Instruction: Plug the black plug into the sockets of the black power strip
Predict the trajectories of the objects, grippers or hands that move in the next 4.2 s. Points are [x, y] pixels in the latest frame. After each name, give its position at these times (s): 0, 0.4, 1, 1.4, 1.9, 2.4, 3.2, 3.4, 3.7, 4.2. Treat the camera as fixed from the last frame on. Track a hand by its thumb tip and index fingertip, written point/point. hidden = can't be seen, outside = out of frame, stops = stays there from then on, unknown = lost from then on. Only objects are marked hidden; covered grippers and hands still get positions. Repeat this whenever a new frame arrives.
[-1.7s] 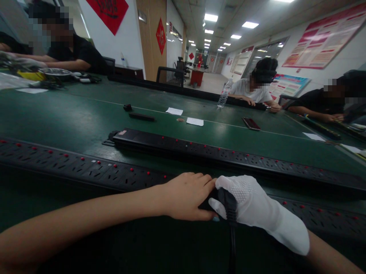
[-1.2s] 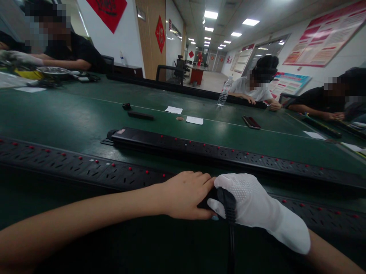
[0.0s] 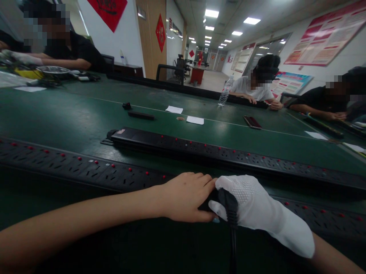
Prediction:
black plug with cord: [228, 202] [228, 202] [229, 202] [229, 202] [227, 202] [228, 204] [249, 208] [280, 211] [236, 192] [231, 201]
left hand: [217, 217]/[216, 188] [216, 217]/[216, 189] [218, 217]/[216, 188] [217, 217]/[216, 189] [217, 218]/[215, 189] [218, 219]/[214, 189] [226, 223]/[231, 181] [217, 219]/[226, 181] [217, 218]/[219, 185] [217, 215]/[221, 178]
right hand: [215, 202]/[221, 196] [215, 203]/[220, 195] [215, 201]/[223, 197] [214, 201]/[222, 196] [215, 203]/[221, 195] [216, 197]/[220, 196] [237, 197]/[242, 195] [250, 191]/[248, 189] [222, 183]/[224, 184] [216, 194]/[222, 192]

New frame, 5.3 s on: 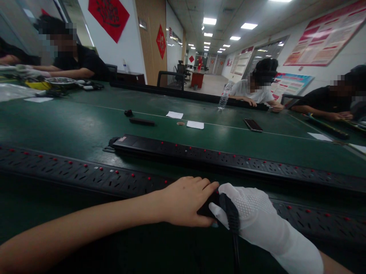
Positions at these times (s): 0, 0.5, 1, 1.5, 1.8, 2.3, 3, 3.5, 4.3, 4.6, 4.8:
right hand: [216, 201]/[220, 196] [216, 200]/[220, 196] [218, 202]/[221, 197] [220, 208]/[223, 200] [226, 215]/[223, 200] [227, 216]/[221, 200] [225, 215]/[222, 200] [227, 216]/[224, 201] [225, 215]/[226, 207] [226, 215]/[226, 204] [224, 212]/[225, 203]

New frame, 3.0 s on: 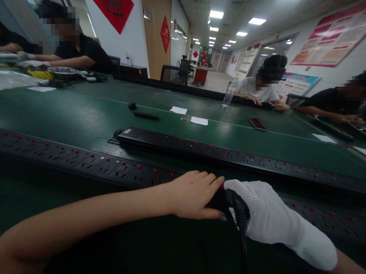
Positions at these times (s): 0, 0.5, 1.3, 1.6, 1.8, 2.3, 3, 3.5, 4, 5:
left hand: [224, 216]/[224, 178] [224, 215]/[224, 177] [224, 215]/[223, 179] [225, 215]/[223, 180] [225, 215]/[225, 179] [222, 212]/[229, 181] [212, 191]/[217, 192] [210, 188]/[215, 187] [213, 186]/[213, 185] [214, 184]/[211, 183]
right hand: [231, 210]/[227, 194] [232, 210]/[229, 195] [230, 210]/[232, 201] [231, 209]/[232, 199] [229, 207]/[231, 198] [228, 204]/[229, 197] [228, 201]/[230, 197] [228, 202]/[228, 196] [228, 202]/[229, 197] [224, 202]/[227, 194]

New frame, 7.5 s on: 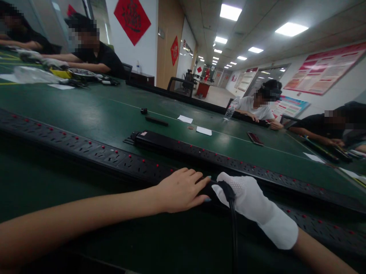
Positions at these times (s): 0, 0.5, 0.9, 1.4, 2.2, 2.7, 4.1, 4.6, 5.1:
black plug with cord: [227, 191] [225, 198] stops
left hand: [209, 199]/[211, 179] [209, 203]/[211, 180] [208, 202]/[211, 180] [208, 202]/[211, 180] [209, 204]/[210, 180] [208, 204]/[210, 180] [208, 208]/[210, 180] stops
right hand: [217, 188]/[223, 190] [215, 196]/[219, 191] stops

